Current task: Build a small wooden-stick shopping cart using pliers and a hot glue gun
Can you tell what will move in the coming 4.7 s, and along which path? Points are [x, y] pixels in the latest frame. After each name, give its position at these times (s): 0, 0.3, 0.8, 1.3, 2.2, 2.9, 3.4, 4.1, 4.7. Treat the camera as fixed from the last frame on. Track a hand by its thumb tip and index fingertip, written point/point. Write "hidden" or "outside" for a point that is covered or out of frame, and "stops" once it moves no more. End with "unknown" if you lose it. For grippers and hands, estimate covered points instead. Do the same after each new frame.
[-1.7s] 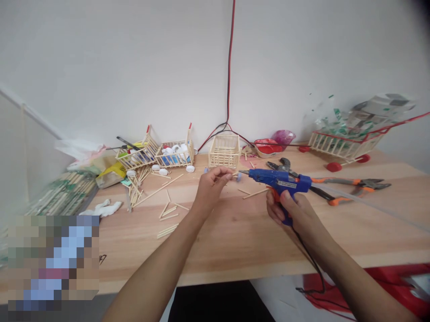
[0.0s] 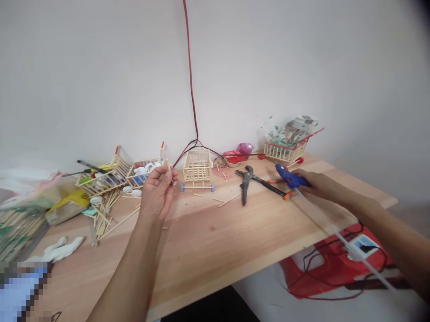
short wooden stick: [168, 166] [174, 170] [171, 168] [176, 169] [194, 175] [197, 179] [199, 177] stops
short wooden stick: [218, 200] [218, 200] [218, 200] [218, 200] [205, 175] [207, 176] stops
left hand: [174, 173]/[170, 171] [178, 174]/[173, 172] [175, 174]/[171, 172] [179, 175]/[177, 174] [192, 180]/[191, 180] [195, 182]/[195, 182] [195, 182]/[195, 181] [197, 183]/[197, 184] [198, 184]/[198, 184]
right hand: [296, 186]/[290, 179] [293, 189]/[290, 185] [300, 190]/[290, 177] [238, 186]/[235, 187] [207, 177]/[208, 178] [213, 176]/[211, 178] [211, 178]/[211, 185] stops

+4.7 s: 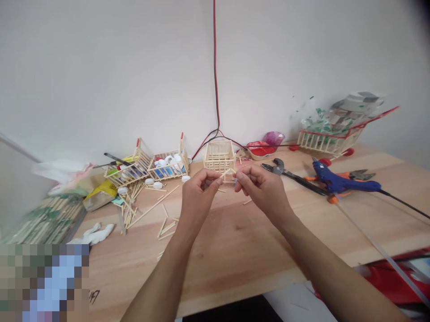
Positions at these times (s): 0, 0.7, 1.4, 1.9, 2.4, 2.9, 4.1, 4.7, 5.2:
short wooden stick: [226, 174] [227, 173] [227, 174] [227, 175] [223, 175] [206, 172] [211, 169] stops
short wooden stick: [234, 173] [235, 173] [235, 172] [235, 174] [230, 175] [212, 170] [218, 168] stops
left hand: [223, 179]/[222, 179] [223, 180]/[224, 180] [224, 181]/[225, 180] [223, 181]/[225, 181] [221, 179]/[224, 177] [204, 173]/[209, 173] [210, 172]/[211, 170] stops
right hand: [237, 173]/[238, 182] [238, 174]/[239, 182] [238, 174]/[240, 184] [238, 175]/[240, 185] [233, 176]/[235, 187] [214, 170]/[216, 181] [223, 168]/[219, 175] stops

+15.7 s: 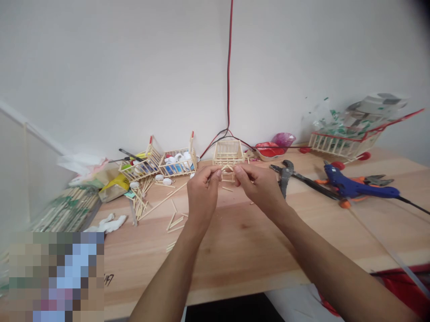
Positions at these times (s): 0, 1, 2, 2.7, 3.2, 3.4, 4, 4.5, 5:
short wooden stick: [224, 168] [224, 169] [224, 171] [225, 171] [215, 166] [217, 166] [229, 166] [241, 159] [238, 160]
short wooden stick: [232, 168] [232, 168] [231, 170] [231, 170] [224, 173] [216, 179] [223, 181] [234, 174] [233, 175]
left hand: [219, 172]/[225, 169] [220, 172]/[226, 170] [221, 174]/[227, 173] [222, 174]/[227, 173] [213, 167]/[216, 165] [216, 168]/[218, 166] [200, 168]/[201, 174] [192, 162]/[196, 173] [206, 165]/[202, 174]
right hand: [236, 169]/[235, 183] [235, 170]/[230, 175] [234, 172]/[230, 178] [235, 171]/[232, 179] [227, 174]/[224, 174] [217, 185]/[213, 182] [221, 179]/[224, 187] [232, 169]/[238, 179] [231, 169]/[236, 179]

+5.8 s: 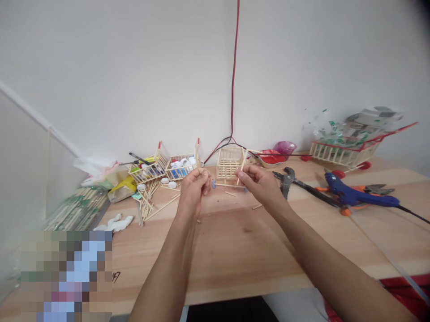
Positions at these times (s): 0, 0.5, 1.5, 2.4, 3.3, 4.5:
short wooden stick: [243, 165] [235, 166] [240, 164] [238, 165] [230, 171] [233, 164]
short wooden stick: [239, 179] [237, 181] [238, 180] [238, 181] [234, 190] [239, 177]
left hand: [212, 171]/[208, 178] [231, 178]/[229, 190] [232, 175]/[231, 192] [226, 178]/[222, 183] [207, 188]/[207, 190] [191, 184]/[187, 187]
right hand: [237, 172]/[239, 180] [233, 177]/[232, 178] [234, 177]/[240, 185] [234, 174]/[237, 183] [234, 180]/[222, 189] [239, 176]/[232, 185]

